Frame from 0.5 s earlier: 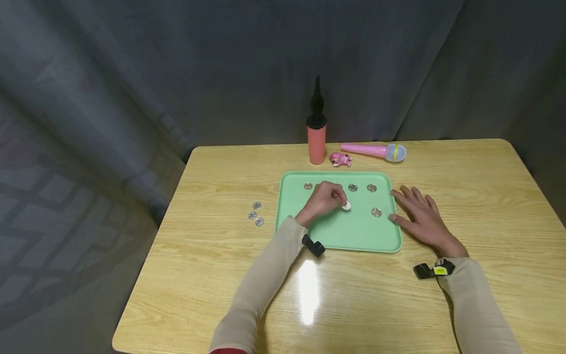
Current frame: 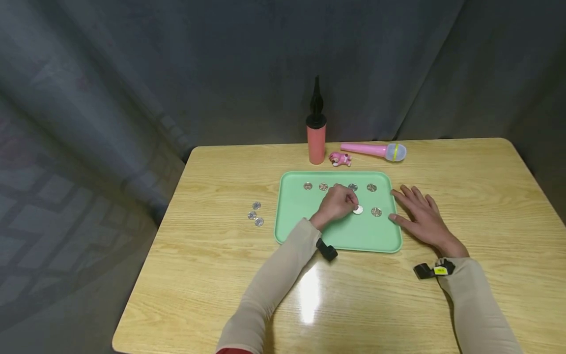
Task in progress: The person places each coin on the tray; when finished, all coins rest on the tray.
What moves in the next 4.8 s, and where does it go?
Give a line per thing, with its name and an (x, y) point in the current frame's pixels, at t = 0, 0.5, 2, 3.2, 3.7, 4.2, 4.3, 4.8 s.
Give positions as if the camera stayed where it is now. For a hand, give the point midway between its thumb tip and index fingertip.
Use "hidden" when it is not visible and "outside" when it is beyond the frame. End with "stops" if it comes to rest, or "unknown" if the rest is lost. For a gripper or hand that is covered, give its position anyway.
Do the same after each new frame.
left hand: (360, 207) (366, 209) (327, 187) (267, 192) (258, 202) stops

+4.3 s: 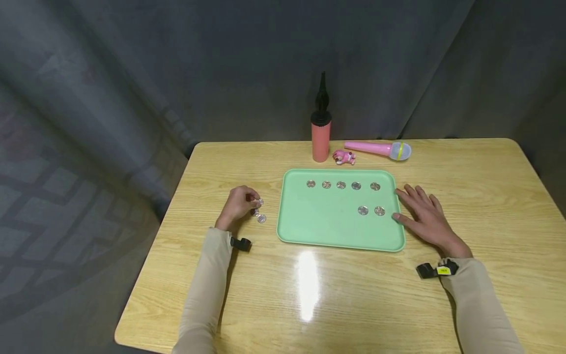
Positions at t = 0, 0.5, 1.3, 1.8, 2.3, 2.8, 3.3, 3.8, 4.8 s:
silver coin: (260, 202) (260, 201) (261, 199) (271, 196) (288, 191) (310, 192) (331, 198) (344, 208) (344, 209)
left hand: (261, 203) (262, 202) (259, 196) (271, 194) (291, 190) (312, 189) (335, 197) (345, 206) (346, 201)

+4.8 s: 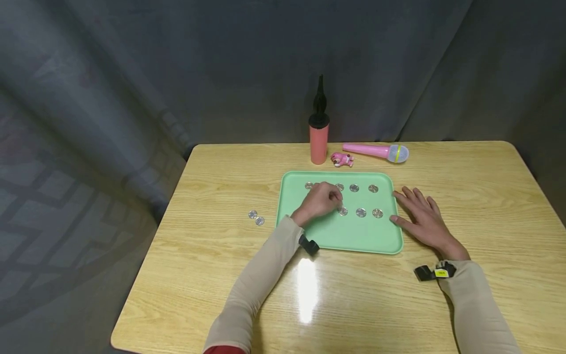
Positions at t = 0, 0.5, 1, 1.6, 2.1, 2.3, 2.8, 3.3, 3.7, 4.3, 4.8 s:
left hand: (344, 203) (334, 192) (308, 189) (273, 194) (258, 203) (255, 209) stops

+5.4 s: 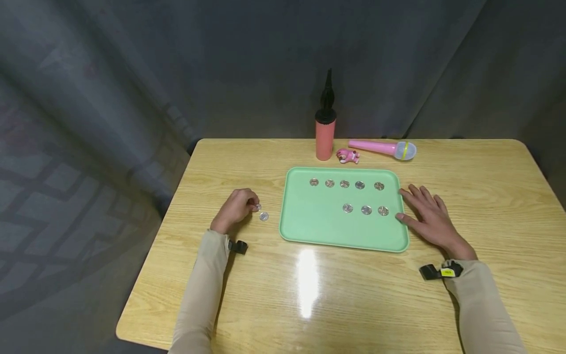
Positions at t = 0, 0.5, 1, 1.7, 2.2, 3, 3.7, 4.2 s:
silver coin: (257, 207) (257, 208) (255, 206) (260, 199) (275, 195) (302, 196) (328, 203) (330, 206)
left hand: (260, 209) (259, 209) (256, 205) (260, 197) (276, 193) (306, 194) (331, 202) (335, 207)

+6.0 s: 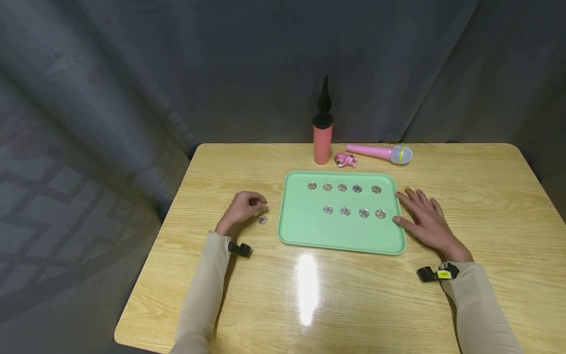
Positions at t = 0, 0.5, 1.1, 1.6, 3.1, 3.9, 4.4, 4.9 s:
silver coin: (263, 220) (263, 219) (263, 218) (263, 218) (273, 203) (299, 203) (308, 206) (309, 208)
left hand: (269, 206) (267, 219) (267, 220) (267, 220) (274, 202) (302, 202) (310, 205) (312, 208)

